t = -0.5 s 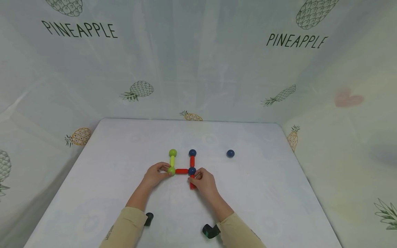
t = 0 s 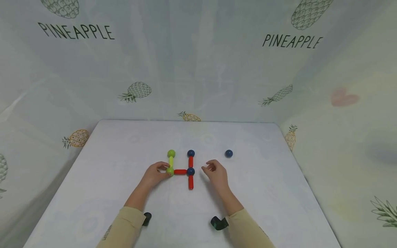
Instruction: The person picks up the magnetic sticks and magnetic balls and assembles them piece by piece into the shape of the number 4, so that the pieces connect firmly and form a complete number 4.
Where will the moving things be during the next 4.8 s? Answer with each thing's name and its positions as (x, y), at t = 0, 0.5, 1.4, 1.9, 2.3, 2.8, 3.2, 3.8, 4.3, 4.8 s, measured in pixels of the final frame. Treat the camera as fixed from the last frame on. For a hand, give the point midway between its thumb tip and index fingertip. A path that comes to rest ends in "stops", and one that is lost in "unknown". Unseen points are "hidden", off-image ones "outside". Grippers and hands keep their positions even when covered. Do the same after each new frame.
dark blue magnetic ball: (229, 154) (229, 154) (229, 154) (229, 153) (229, 153) (226, 153) (222, 157) (216, 162) (213, 166) (207, 173)
right hand: (205, 168) (219, 160) (229, 154) (230, 153) (230, 153) (227, 153) (222, 156) (216, 161) (212, 167) (206, 175)

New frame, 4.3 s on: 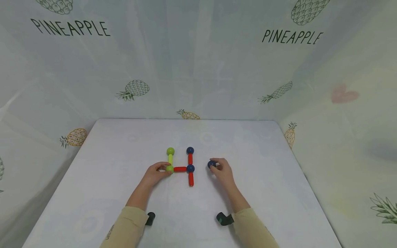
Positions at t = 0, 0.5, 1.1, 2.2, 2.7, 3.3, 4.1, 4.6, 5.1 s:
dark blue magnetic ball: (212, 165) (207, 172) (200, 180) (194, 189) stops
right hand: (212, 165) (206, 174) (198, 182) (192, 193) (191, 194) (191, 193) (191, 178) (188, 173) (188, 172)

